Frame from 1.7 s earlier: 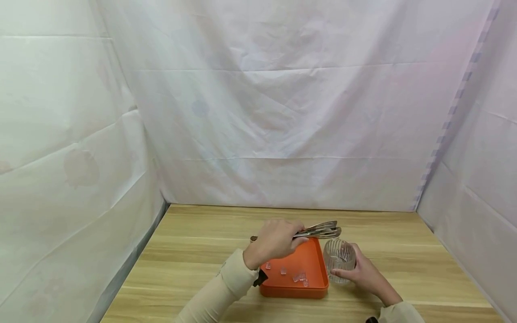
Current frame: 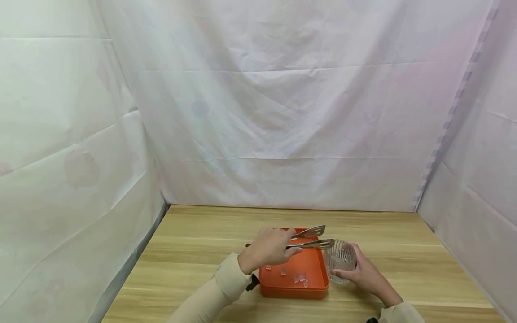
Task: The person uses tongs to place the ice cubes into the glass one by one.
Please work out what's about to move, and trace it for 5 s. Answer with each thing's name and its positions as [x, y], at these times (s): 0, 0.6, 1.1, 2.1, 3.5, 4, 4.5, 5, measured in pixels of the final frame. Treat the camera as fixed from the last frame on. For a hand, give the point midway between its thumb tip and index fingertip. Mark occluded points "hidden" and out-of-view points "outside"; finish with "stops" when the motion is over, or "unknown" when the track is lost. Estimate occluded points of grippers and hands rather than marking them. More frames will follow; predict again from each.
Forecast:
metal tongs: [299, 240] [273, 242] [261, 247] [262, 260] [265, 256] [265, 248] [266, 244] [270, 242]
clear ice cube: [283, 272] [283, 272] [283, 272] [283, 272] [283, 260] [285, 251] [287, 245] [290, 241]
left hand: [299, 246] [274, 249] [261, 255] [259, 269] [261, 264] [262, 257] [264, 252] [266, 251]

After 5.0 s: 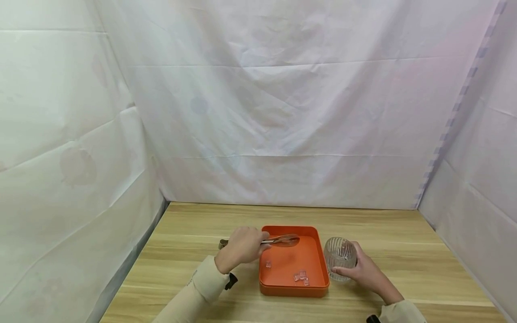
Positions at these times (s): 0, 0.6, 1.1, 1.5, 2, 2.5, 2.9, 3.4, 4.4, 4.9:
metal tongs: [270, 240] [277, 237] [284, 234] [288, 233] [296, 232] [308, 235] [314, 238] [317, 240] [313, 243] [303, 241]
clear ice cube: [290, 240] [298, 235] [305, 232] [310, 230] [318, 230] [330, 235] [336, 239] [339, 240] hidden hidden
left hand: [266, 250] [274, 246] [282, 241] [285, 241] [294, 240] [303, 244] [309, 247] [312, 249] [312, 250] [302, 248]

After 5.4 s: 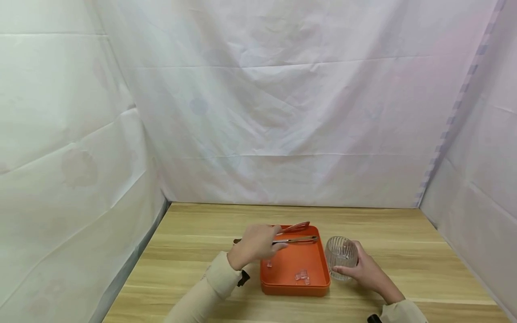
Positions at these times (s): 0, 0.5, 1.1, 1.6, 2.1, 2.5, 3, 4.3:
metal tongs: [284, 236] [269, 239] [251, 248] [254, 245] [258, 245] [260, 245] [260, 245] [263, 242]
clear ice cube: [269, 264] [269, 264] [269, 264] [269, 264] [269, 264] [269, 264] [272, 257] [283, 241]
left hand: [285, 242] [270, 246] [252, 255] [254, 252] [255, 246] [258, 244] [257, 244] [264, 246]

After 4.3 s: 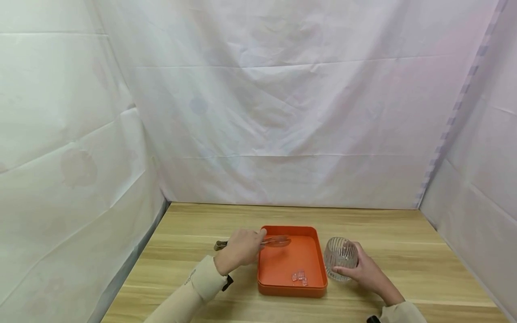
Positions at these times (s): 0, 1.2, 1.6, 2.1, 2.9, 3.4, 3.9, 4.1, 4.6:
metal tongs: [262, 242] [287, 232] [298, 231] [306, 235] [312, 242] [305, 242] [285, 246] [279, 250] [274, 257]
clear ice cube: [282, 241] [310, 230] [320, 230] [330, 234] hidden hidden hidden hidden hidden
left hand: [263, 246] [286, 239] [295, 239] [305, 243] [313, 248] [305, 248] [286, 252] [279, 256] [274, 262]

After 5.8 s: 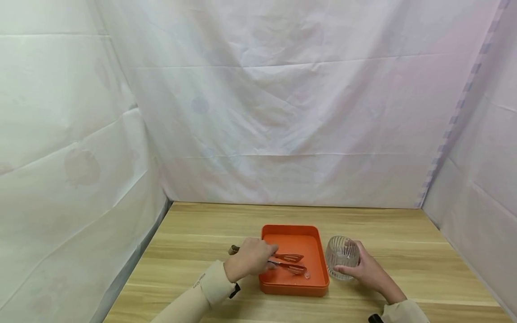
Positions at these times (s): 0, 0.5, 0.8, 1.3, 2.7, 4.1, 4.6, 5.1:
metal tongs: [276, 260] [276, 259] [275, 257] [275, 252] [279, 233] [274, 250] stops
clear ice cube: [295, 268] [295, 265] [294, 262] [295, 254] [299, 231] [292, 252] stops
clear ice cube: [303, 269] [304, 268] [304, 264] [304, 255] [310, 231] [301, 254] stops
left hand: [274, 265] [273, 264] [274, 263] [273, 257] [275, 241] [272, 255] stops

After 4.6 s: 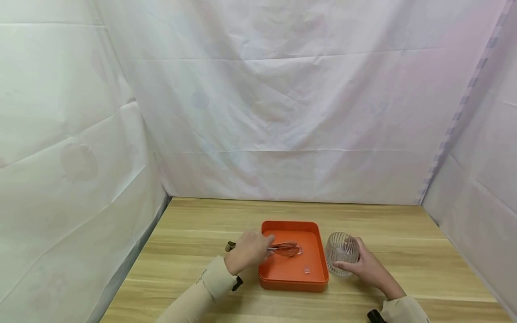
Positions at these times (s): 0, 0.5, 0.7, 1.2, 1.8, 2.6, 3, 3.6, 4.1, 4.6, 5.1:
metal tongs: [272, 247] [271, 245] [276, 242] [283, 235] [296, 229] [312, 230] [320, 233] [313, 239] [301, 239] [285, 239] [280, 241]
clear ice cube: [290, 251] [290, 248] [294, 243] [304, 235] [317, 228] [334, 229] [342, 235] hidden hidden hidden hidden
left hand: [271, 253] [270, 252] [272, 249] [281, 242] [292, 238] [308, 239] [316, 241] [313, 245] [299, 247] [285, 246] [280, 247]

